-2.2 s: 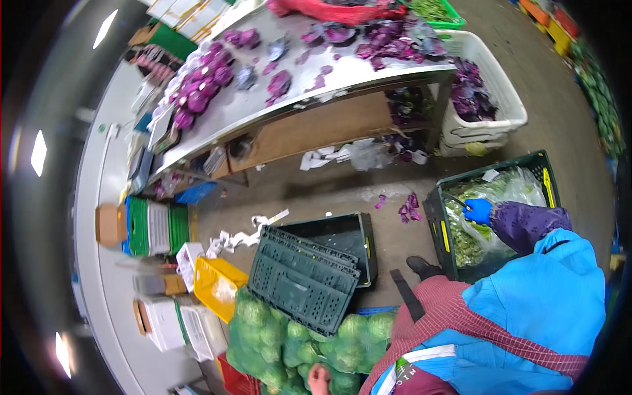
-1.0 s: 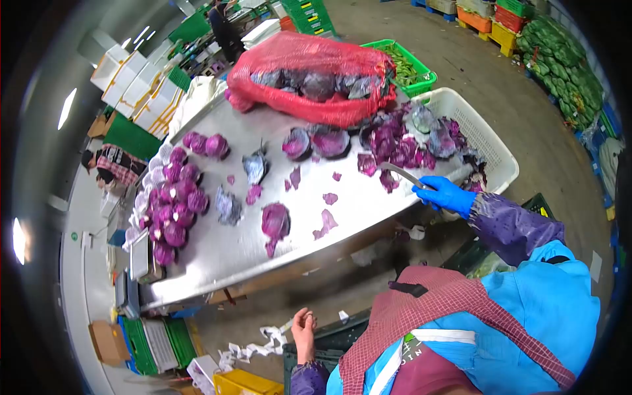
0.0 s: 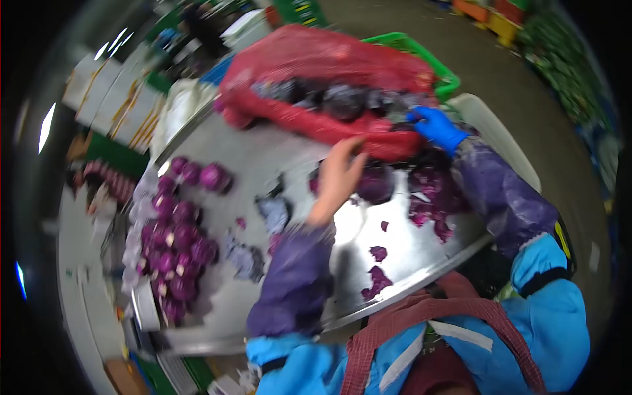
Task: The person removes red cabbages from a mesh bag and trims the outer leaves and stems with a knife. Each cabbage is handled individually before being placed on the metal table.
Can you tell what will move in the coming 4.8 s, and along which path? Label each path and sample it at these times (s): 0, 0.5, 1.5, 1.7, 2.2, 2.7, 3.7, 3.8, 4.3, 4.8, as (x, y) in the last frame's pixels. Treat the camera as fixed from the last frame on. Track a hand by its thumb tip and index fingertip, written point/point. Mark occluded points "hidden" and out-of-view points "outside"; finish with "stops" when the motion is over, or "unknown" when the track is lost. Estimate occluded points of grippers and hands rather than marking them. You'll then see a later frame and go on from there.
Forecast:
curved knife: (403, 119) (388, 127) (392, 210) (387, 204) (387, 202) (411, 196) (377, 203) (375, 201) (368, 195) (403, 190)
small red cabbage: (403, 130) (387, 145) (368, 216) (370, 211) (366, 222) (359, 227) (373, 225) (374, 231) (373, 221) (395, 210)
pile of loose cabbage leaves: (436, 186) (436, 186) (436, 186) (436, 186) (436, 186) (495, 166) (484, 158) stops
left hand: (364, 155)/(362, 139) (380, 156)/(367, 165) (381, 229)/(353, 198) (384, 220)/(355, 193) (379, 237)/(349, 211) (372, 241)/(341, 219) (387, 237)/(361, 208) (390, 239)/(366, 209) (387, 236)/(374, 204) (413, 224)/(403, 191)
right hand: (415, 123)/(409, 116) (392, 138)/(393, 138) (404, 223)/(398, 211) (404, 218)/(396, 206) (395, 212)/(402, 218) (419, 205)/(412, 192) (396, 214)/(385, 201) (388, 228)/(373, 214) (375, 203)/(374, 200) (409, 199)/(411, 196)

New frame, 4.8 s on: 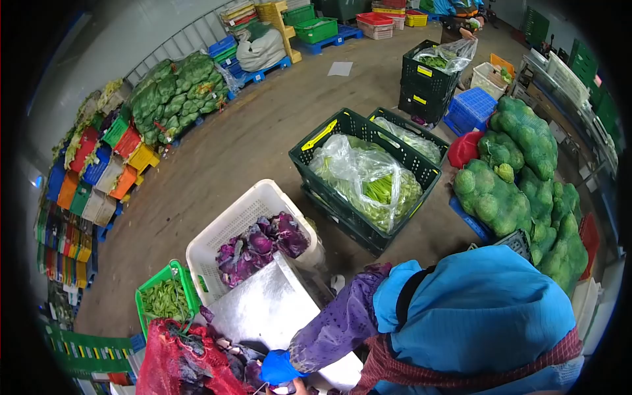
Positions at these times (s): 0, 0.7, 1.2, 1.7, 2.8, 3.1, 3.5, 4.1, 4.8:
curved knife: (265, 385) outside outside outside (266, 362) (286, 394) outside (265, 371) outside
small red cabbage: (286, 388) (288, 384) outside (288, 392) outside outside outside outside outside
left hand: (296, 376)/(264, 390) (291, 385)/(274, 391) (309, 392)/outside (295, 385)/outside outside outside (307, 394)/outside outside (305, 391)/outside
right hand: (273, 380)/(271, 375) (289, 369)/(291, 366) (284, 391)/outside (283, 385)/(273, 393) (284, 366)/(285, 361) outside/(282, 394) (293, 394)/outside (276, 368)/(264, 368) outside

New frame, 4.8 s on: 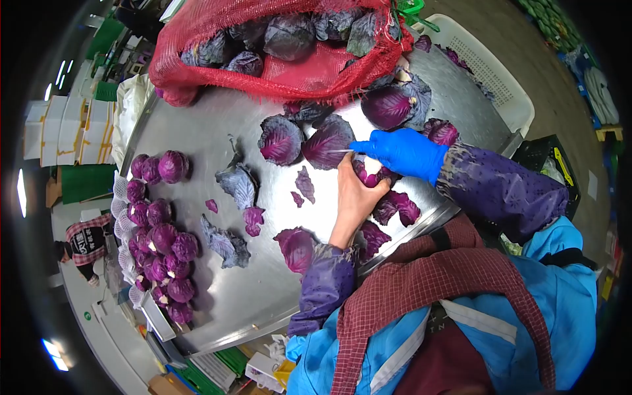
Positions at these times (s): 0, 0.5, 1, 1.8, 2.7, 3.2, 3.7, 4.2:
curved knife: (348, 150) (377, 135) (374, 148) (373, 146) (366, 161) (357, 151) (374, 160) (392, 103)
small red cabbage: (371, 169) (369, 179) (367, 179) (368, 182) (361, 182) (371, 188) (367, 197) (342, 198)
left hand: (386, 180)/(348, 150) (382, 194)/(342, 165) (382, 194)/(342, 166) (380, 205)/(345, 164) (376, 193)/(337, 172) (386, 205)/(345, 173) (384, 212)/(344, 178) (334, 227)/(311, 185)
right hand: (377, 160)/(356, 148) (386, 154)/(374, 136) (384, 164)/(380, 149) (388, 172)/(380, 154) (383, 178)/(368, 157) (375, 160)/(364, 148) (380, 188)/(376, 171) (391, 146)/(389, 109)

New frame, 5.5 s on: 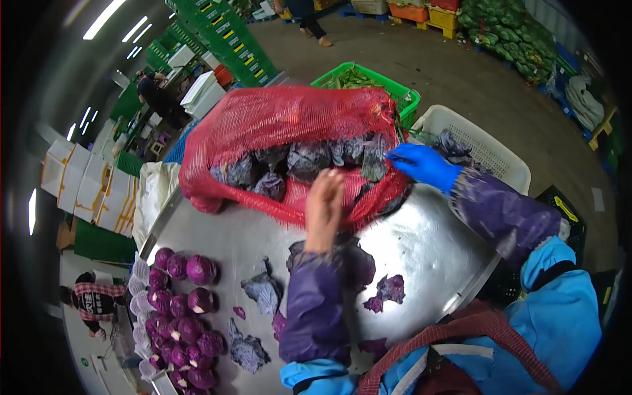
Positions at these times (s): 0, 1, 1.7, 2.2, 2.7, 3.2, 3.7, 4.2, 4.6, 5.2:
curved knife: (393, 160) (401, 198) (393, 248) (411, 235) (448, 177) (363, 277) (352, 255) (386, 260) (379, 258) (365, 242)
large red cabbage: (376, 158) (374, 240) (383, 266) (377, 288) (370, 295) (366, 286) (370, 275) (362, 293) (372, 293) (378, 283)
left hand: (323, 175)/(328, 169) (383, 260)/(338, 233) (399, 265)/(362, 249) (388, 303)/(355, 284) (383, 308)/(347, 284) (384, 293)/(343, 278) (388, 281)/(351, 267) (368, 306)/(334, 285) (389, 304)/(347, 285) (389, 302)/(349, 282)
right hand: (395, 164)/(390, 156) (395, 237)/(383, 201) (415, 257)/(406, 246) (420, 246)/(417, 236) (444, 195)/(451, 189) (383, 283)/(367, 270) (362, 258)/(365, 256) (392, 273)/(391, 266) (398, 271)/(383, 255) (381, 253)/(373, 245)

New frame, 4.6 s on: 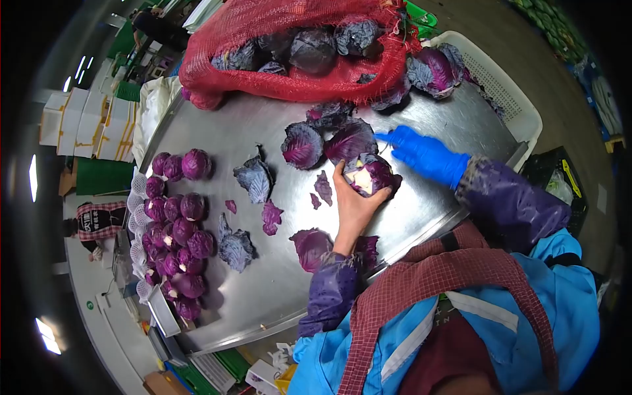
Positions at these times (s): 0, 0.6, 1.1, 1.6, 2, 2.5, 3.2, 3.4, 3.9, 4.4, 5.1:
curved knife: (377, 137) (365, 125) (390, 116) (368, 146) (364, 160) (398, 129) (374, 147) (368, 152) (359, 146) (374, 124) (408, 121)
large red cabbage: (367, 177) (374, 167) (366, 184) (359, 183) (351, 182) (344, 180) (369, 170) (370, 170) (370, 175) (370, 179) (369, 182)
left hand: (385, 190)/(342, 164) (385, 190)/(345, 162) (380, 190)/(344, 167) (380, 193)/(333, 178) (362, 186)/(326, 182) (333, 178)/(324, 176) (384, 185)/(345, 159) (384, 180)/(346, 155) unknown
right hand: (397, 154)/(382, 135) (381, 139)/(372, 130) (392, 136)/(391, 123) (378, 166)/(381, 158) (370, 184)/(380, 179) (401, 149)/(401, 143) (395, 167)/(379, 147) (393, 166)/(374, 148) (386, 149)/(360, 140) (383, 135)/(382, 130) (406, 143)/(407, 139)

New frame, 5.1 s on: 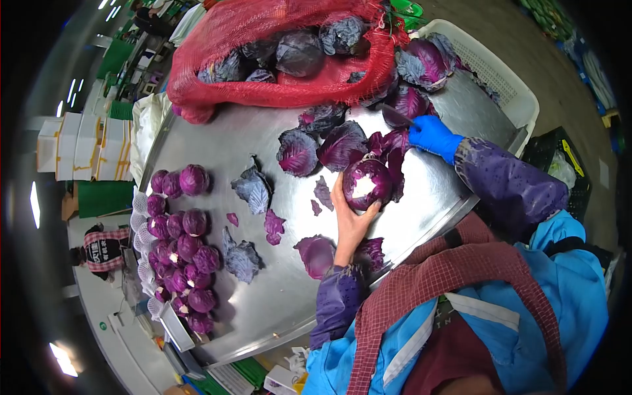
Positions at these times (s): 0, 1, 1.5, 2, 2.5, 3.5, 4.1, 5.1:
curved knife: (403, 118) (369, 142) (387, 121) (378, 128) (372, 157) (397, 102) (383, 145) (386, 131)
large red cabbage: (367, 185) (366, 190) (371, 188) (361, 190) (366, 183) (357, 194) (371, 198) (290, 203)
left hand: (378, 203)/(339, 174) (378, 197)/(341, 173) (384, 196)/(348, 169) (376, 196)/(339, 179) (384, 191)/(341, 176) (345, 206)/(333, 180) (361, 223)/(343, 172) (265, 219)/(290, 191)
right hand: (403, 141)/(404, 137) (384, 155)/(384, 150) (390, 147)/(388, 141) (386, 150)/(391, 146) (384, 175)/(394, 175) (397, 140)/(393, 121) (387, 167)/(376, 144) (394, 152)/(388, 138)

